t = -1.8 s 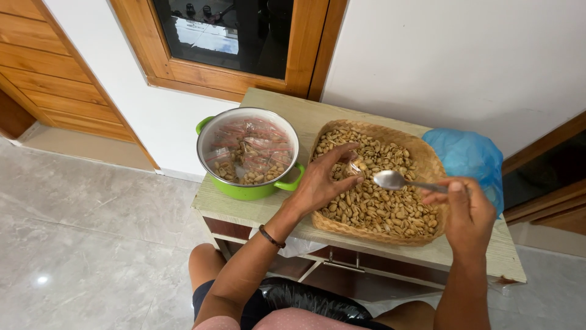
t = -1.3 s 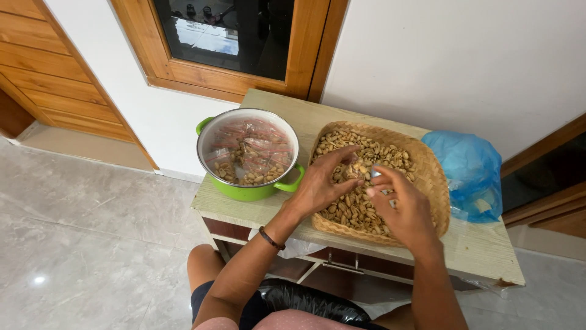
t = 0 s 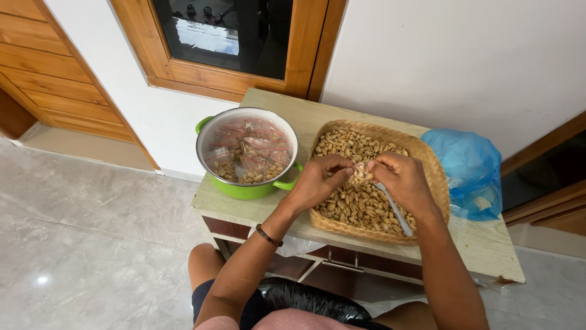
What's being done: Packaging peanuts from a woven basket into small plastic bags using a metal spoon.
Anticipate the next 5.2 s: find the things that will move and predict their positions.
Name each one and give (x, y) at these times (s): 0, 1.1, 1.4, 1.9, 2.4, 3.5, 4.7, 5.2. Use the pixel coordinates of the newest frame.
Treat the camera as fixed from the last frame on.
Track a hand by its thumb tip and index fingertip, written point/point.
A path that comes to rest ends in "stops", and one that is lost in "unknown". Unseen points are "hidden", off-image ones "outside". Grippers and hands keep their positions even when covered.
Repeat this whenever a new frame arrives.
small clear plastic bag: (359, 173) (349, 185) (348, 180) (351, 181) (351, 180) (351, 177) (256, 168) hidden
left hand: (351, 167)/(356, 163) (352, 169)/(354, 167) (346, 165)/(349, 163) (353, 173)/(355, 169) (350, 171)/(351, 167) (358, 190)/(359, 171) (244, 178)/(246, 181) (284, 152)/(288, 140)
right hand: (372, 159)/(368, 170) (365, 169)/(358, 170) (356, 173)/(354, 168) (359, 170)/(358, 174) (360, 174)/(357, 174) (367, 172)/(366, 175) (396, 218)/(394, 204) (459, 206)/(461, 199)

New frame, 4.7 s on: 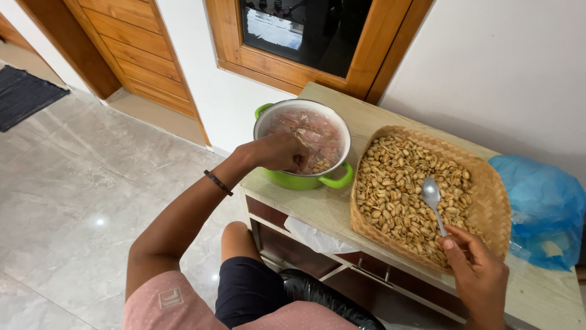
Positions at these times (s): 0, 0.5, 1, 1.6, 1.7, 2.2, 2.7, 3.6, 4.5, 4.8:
metal spoon: (438, 215) (466, 219) stops
small clear plastic bag: hidden hidden hidden hidden hidden hidden hidden (544, 212) (429, 196) (432, 194)
left hand: (294, 168)/(295, 171) (342, 149)/(348, 138) (412, 236)/(409, 203) (406, 230)/(406, 205) (406, 229)/(405, 204) (406, 227)/(405, 203) (405, 227)/(403, 203) (405, 228)/(404, 205) (421, 192)/(425, 192) (422, 187)/(423, 193)
right hand: (447, 241)/(448, 226) (528, 245)/(531, 238) (505, 237)/(507, 227) (524, 248)/(522, 225) (542, 249)/(541, 226) (525, 246)/(509, 238) (501, 228)/(511, 218) (539, 209)/(542, 211) (456, 187)/(439, 206) (467, 189)/(466, 182)

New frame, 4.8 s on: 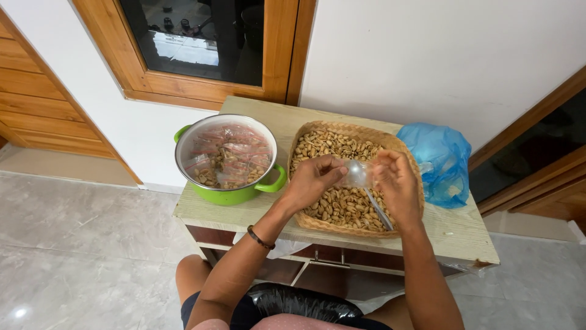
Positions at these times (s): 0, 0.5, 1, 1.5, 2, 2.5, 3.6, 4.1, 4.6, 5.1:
metal spoon: (370, 195) (370, 195) (370, 195) (370, 195) (370, 195) (370, 195) (370, 195) (370, 195) (363, 187) (395, 178)
small clear plastic bag: (354, 173) (354, 174) (347, 183) (347, 191) (347, 196) (347, 195) (348, 194) (347, 190) (336, 177) (332, 173)
left hand: (344, 169)/(347, 174) (341, 171)/(345, 173) (343, 184)/(352, 178) (343, 187)/(352, 184) (345, 188)/(351, 190) (345, 189)/(350, 189) (351, 207)/(360, 177) (351, 206)/(353, 174) (345, 193)/(340, 158) (341, 188)/(336, 157)
right hand: (378, 161)/(378, 156) (374, 177)/(372, 171) (350, 191)/(352, 180) (342, 199)/(349, 184) (347, 197)/(346, 187) (345, 201)/(345, 189) (356, 192)/(350, 191) (367, 182)/(369, 173) (377, 203)/(369, 190) (436, 194)/(427, 191)

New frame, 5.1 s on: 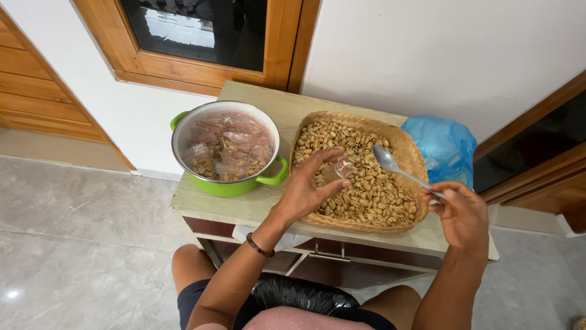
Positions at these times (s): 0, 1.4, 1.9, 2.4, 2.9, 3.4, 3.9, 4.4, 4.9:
metal spoon: (412, 178) (424, 180) (410, 162) (412, 172) (419, 175) (394, 191) (412, 183) (411, 185) (401, 205)
small clear plastic bag: (341, 169) (349, 177) (346, 180) (345, 178) (344, 176) (345, 174) (344, 174) (347, 175) (340, 179)
left hand: (350, 184)/(344, 151) (356, 196)/(355, 154) (356, 200)/(356, 162) (355, 195)/(353, 155) (353, 192)/(349, 150) (354, 189)/(348, 149) (353, 189)/(349, 151) (354, 191)/(350, 151) (343, 179)/(356, 152)
right hand: (444, 191)/(435, 188) (466, 166)/(451, 177) (441, 130)/(430, 152) (455, 157)/(440, 167) (466, 188)/(451, 187) (418, 182)/(406, 191) (446, 180)/(435, 184) (449, 191)/(437, 193) (436, 190)/(439, 179)

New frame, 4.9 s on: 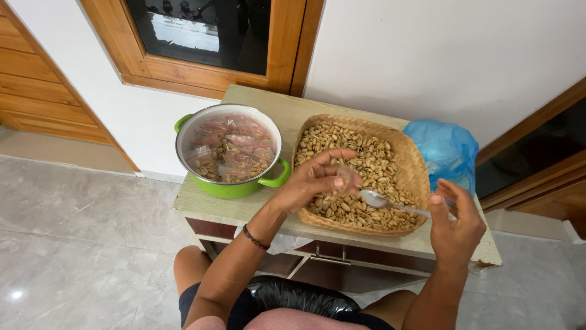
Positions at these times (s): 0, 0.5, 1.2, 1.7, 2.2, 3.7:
metal spoon: (399, 207) (394, 209) (382, 213) stops
small clear plastic bag: (341, 182) (347, 193) (351, 186) (353, 189) (354, 190) (358, 190)
left hand: (344, 181)/(356, 155) (351, 179)/(370, 163) (354, 185)/(356, 177) (353, 180)/(356, 175) (352, 182)/(354, 178) (353, 184)/(352, 183)
right hand: (436, 193)/(440, 182) (364, 192)/(362, 191) (362, 182)/(361, 181) (359, 183)/(359, 180) (357, 184)/(357, 185) (372, 189)/(371, 189)

